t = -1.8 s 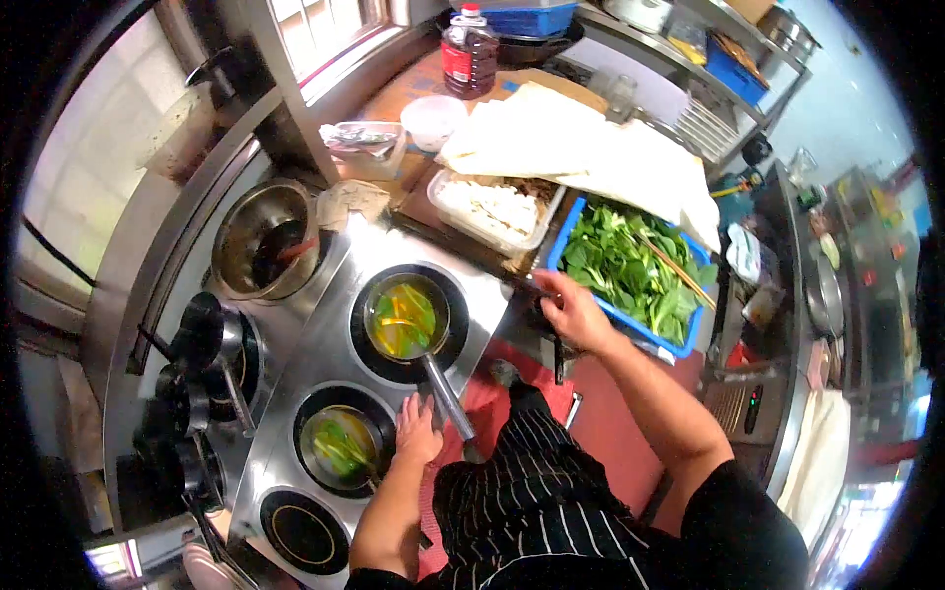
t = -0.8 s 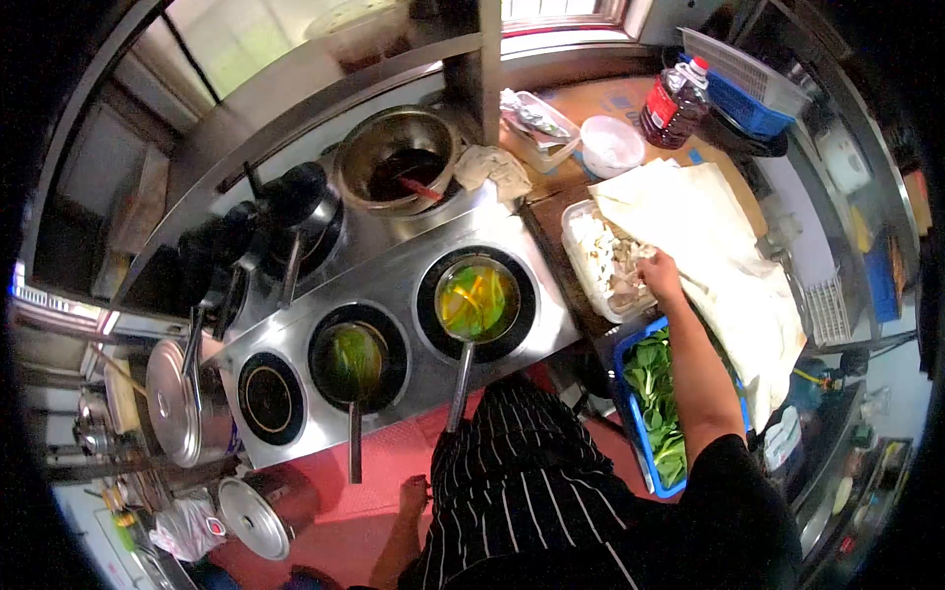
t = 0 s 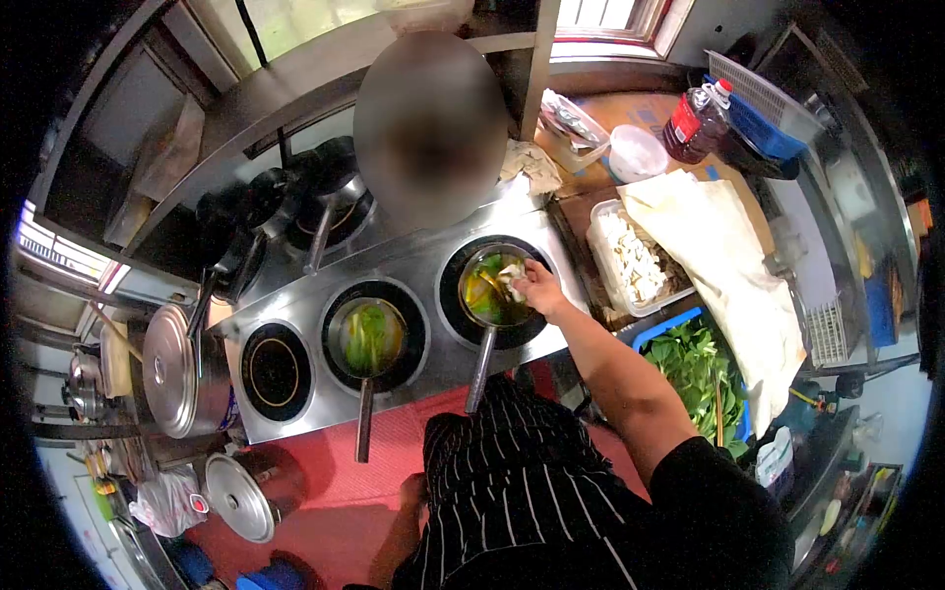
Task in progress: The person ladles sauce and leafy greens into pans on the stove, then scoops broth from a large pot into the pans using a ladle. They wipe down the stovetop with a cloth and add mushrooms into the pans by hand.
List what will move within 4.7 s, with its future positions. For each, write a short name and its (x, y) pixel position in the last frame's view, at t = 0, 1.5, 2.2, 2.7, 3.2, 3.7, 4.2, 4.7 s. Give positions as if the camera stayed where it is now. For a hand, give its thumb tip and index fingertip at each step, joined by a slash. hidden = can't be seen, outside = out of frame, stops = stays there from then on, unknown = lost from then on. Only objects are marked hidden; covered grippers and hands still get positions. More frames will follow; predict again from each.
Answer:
large cream cloth: (727, 273) (727, 273) (727, 273) (727, 273) (765, 297) (756, 285) stops
handful of white mushroom slices: hidden (604, 262) (375, 331) stops
left hand: (429, 478)/(430, 478) (423, 471)/(426, 467) (416, 504)/(424, 504) (417, 466)/(420, 469) (437, 439)/(439, 437) (451, 439)/(452, 439) (433, 459)/(437, 457) (442, 377)/(447, 367)
right hand: (519, 279)/(524, 267) (600, 257)/(595, 258) (370, 322)/(375, 320) (637, 247)/(634, 241) (746, 233)/(763, 229) (664, 232)/(661, 221) (669, 227)/(667, 220) (671, 233)/(666, 235)

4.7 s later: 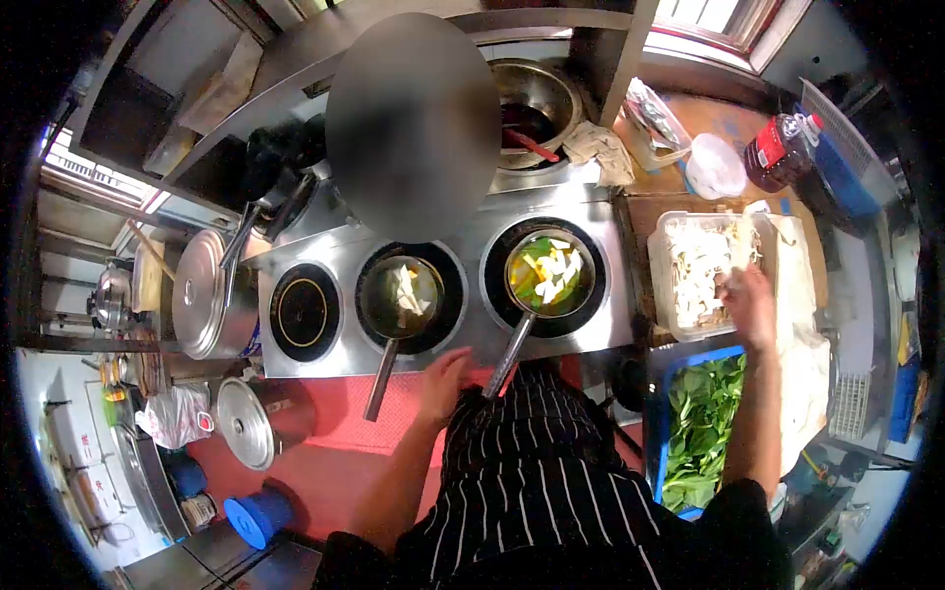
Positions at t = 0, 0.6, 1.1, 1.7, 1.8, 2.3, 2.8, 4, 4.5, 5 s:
bunch of enoki mushrooms: (741, 251) (510, 287) (513, 291) (506, 290) (511, 289) (553, 270) stops
bunch of enoki mushrooms: hidden hidden hidden hidden hidden hidden hidden (753, 249) (439, 324) (414, 320)
left hand: (467, 359)/(475, 349) (522, 301)/(538, 298) (520, 301)/(529, 300) (525, 296)/(531, 294) (531, 297)/(536, 293) (550, 289)/(544, 281) (490, 340)/(491, 333) (481, 352)/(489, 344) (428, 341)/(438, 341) (395, 342)/(402, 344)
right hand: (738, 269)/(731, 269) (531, 317)/(528, 316) (533, 316)/(531, 316) (608, 314)/(606, 305) (633, 316)/(628, 308) (727, 272)/(728, 261) (725, 251)/(725, 243) (736, 269)/(728, 267) (443, 351)/(444, 353) (405, 346)/(412, 343)

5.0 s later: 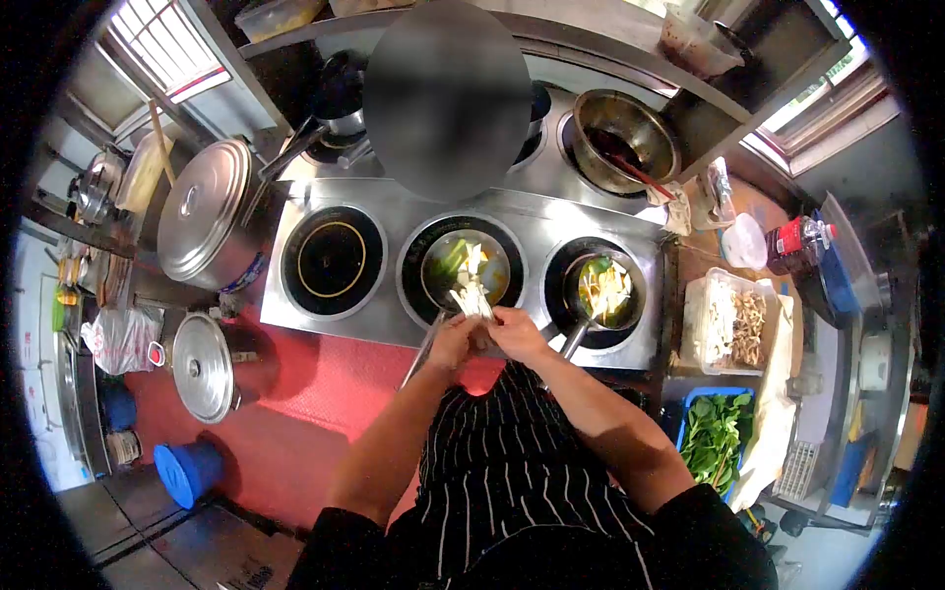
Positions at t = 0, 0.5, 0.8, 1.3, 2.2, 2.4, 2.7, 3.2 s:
bunch of enoki mushrooms: (472, 299) (468, 267) (462, 269) (462, 269) (462, 269) (462, 269) (462, 269) hidden
left hand: (474, 315)/(480, 320) (445, 291)/(440, 283) (424, 333)/(417, 320) (435, 369)/(433, 378) (458, 391)/(449, 385) (455, 403)/(446, 396) (447, 400)/(440, 391) (417, 477)/(409, 470)
right hand: (486, 322)/(488, 321) (488, 282)/(492, 281) (548, 339)/(554, 329) (539, 374)/(550, 370) (563, 398)/(575, 383) (566, 403)/(576, 389) (562, 481)/(563, 476) outside/(449, 585)

